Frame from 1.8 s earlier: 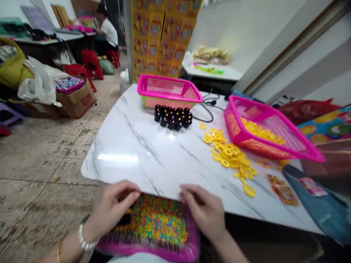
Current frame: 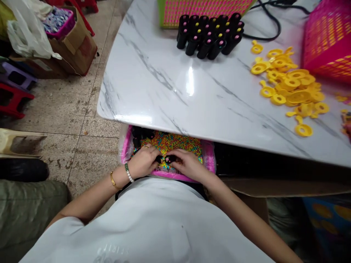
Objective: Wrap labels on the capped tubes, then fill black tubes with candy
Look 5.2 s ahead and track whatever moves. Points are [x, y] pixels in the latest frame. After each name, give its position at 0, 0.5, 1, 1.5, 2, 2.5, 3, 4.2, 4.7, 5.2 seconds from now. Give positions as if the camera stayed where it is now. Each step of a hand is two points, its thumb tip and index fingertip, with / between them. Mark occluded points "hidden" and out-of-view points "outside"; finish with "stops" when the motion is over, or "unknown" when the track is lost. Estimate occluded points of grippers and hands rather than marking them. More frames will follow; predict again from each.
black tube: [159, 159] [162, 159] [163, 159] [186, 110] [169, 142] [199, 112] [200, 127] hidden hidden hidden
black tube: [171, 159] [172, 161] [179, 161] [255, 100] [231, 85] [234, 57] [251, 33] hidden hidden hidden
left hand: [157, 162]/[160, 157] [159, 161]/[163, 160] [163, 164]/[163, 154] [177, 121]/[185, 102] [164, 144]/[177, 137] [188, 118]/[207, 113] [197, 126]/[211, 129] [179, 13]/[175, 13] unknown
right hand: [173, 162]/[166, 156] [176, 162]/[170, 160] [180, 164]/[177, 156] [242, 108]/[246, 92] [226, 94]/[234, 79] [224, 70]/[231, 59] [245, 35]/[250, 34] unknown

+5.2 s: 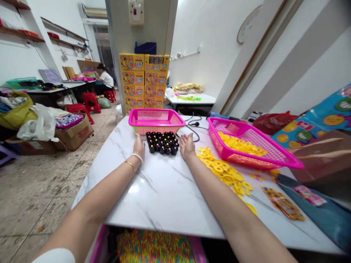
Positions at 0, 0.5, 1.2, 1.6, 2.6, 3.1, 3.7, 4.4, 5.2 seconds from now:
black tube: hidden hidden outside [137, 262] outside outside outside outside outside
black tube: hidden hidden [145, 235] [147, 245] outside outside outside outside outside
left hand: [145, 127]/[147, 130] outside outside/[132, 261] outside outside outside outside outside outside
right hand: [195, 130]/[180, 130] outside [153, 245]/[141, 230] [148, 245]/[135, 250] outside outside outside outside outside

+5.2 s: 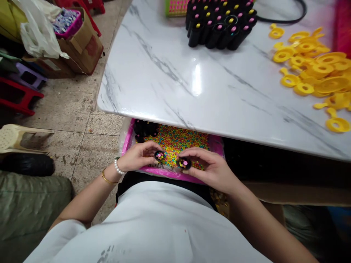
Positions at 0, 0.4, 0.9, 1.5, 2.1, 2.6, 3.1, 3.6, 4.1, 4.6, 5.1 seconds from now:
black tube: [160, 156] [162, 157] [177, 149] [177, 147] [178, 147] [160, 52] [181, 48] [184, 45] [195, 42] [199, 36] [199, 36]
black tube: [184, 163] [187, 167] [200, 140] [186, 143] [191, 138] [243, 46] [247, 35] stops
left hand: [157, 161]/[162, 152] [159, 158]/[166, 151] [174, 155]/[180, 143] [172, 154]/[179, 143] [176, 157]/[180, 144] [167, 56]/[160, 52] [183, 52]/[179, 47] [189, 48]/[184, 44] [193, 48]/[190, 44] [194, 46]/[193, 50] [187, 74]/[181, 81]
right hand: [183, 166]/[179, 158] [188, 168]/[182, 160] [209, 142]/[197, 132] [199, 145]/[182, 134] [200, 141]/[189, 130] [239, 54]/[241, 49] [243, 42]/[248, 35] [244, 44]/[247, 34] [247, 41]/[252, 33] [247, 44]/[250, 35] [248, 35]/[248, 37]

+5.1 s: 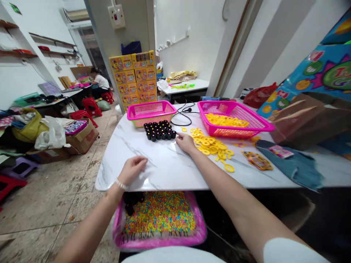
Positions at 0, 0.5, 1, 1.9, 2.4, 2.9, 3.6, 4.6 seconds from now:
black tube: hidden hidden [141, 204] [146, 225] [152, 229] [153, 230] [155, 235] [151, 225]
black tube: hidden hidden hidden [152, 201] [166, 224] [169, 220] [174, 225] [164, 228]
left hand: [149, 165]/[148, 166] [130, 230]/[132, 228] [137, 213]/[140, 200] [147, 231]/[146, 216] [151, 235]/[150, 230] [154, 235]/[152, 227] [152, 239]/[155, 228] [151, 234]/[153, 220]
right hand: [174, 139]/[176, 139] [177, 152]/[175, 148] [164, 194]/[159, 186] [154, 207]/[148, 198] [167, 228]/[159, 219] [168, 226]/[166, 211] [175, 230]/[169, 222] [165, 238]/[159, 225]

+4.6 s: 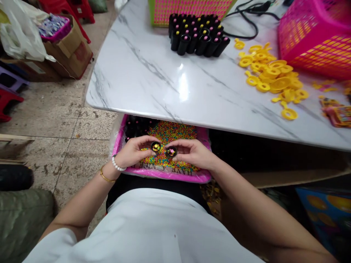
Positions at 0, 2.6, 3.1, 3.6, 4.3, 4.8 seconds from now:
black tube: hidden [145, 141] [150, 149] [153, 152] [156, 154] [177, 107]
black tube: hidden [152, 124] [159, 125] [164, 151] [170, 156] [202, 100]
left hand: [155, 154]/[159, 143] [141, 140]/[144, 139] [147, 151]/[150, 148] [152, 156]/[154, 150] [156, 162]/[161, 150] [176, 116]/[178, 103]
right hand: [171, 159]/[164, 149] [152, 122]/[143, 115] [158, 129]/[151, 122] [167, 153]/[164, 152] [169, 162]/[165, 153] [199, 111]/[198, 95]

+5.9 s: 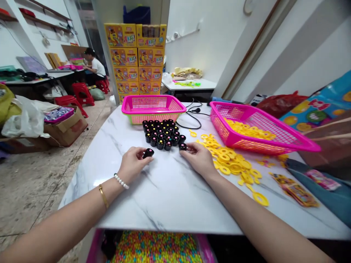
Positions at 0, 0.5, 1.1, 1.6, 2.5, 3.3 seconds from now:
black tube: [148, 153] [150, 144] [152, 150] stops
black tube: [183, 147] [175, 146] [174, 150] stops
black tube: hidden hidden hidden [122, 240] outside outside
black tube: hidden hidden hidden hidden [157, 253] outside
left hand: [150, 158]/[147, 152] [152, 150]/[149, 145] [120, 249]/[122, 244] [124, 248]/[124, 235] outside/[133, 255] outside
right hand: [181, 151]/[184, 147] [179, 151]/[180, 150] [177, 188]/[176, 188] [134, 229]/[128, 230] [162, 261]/[150, 243] outside

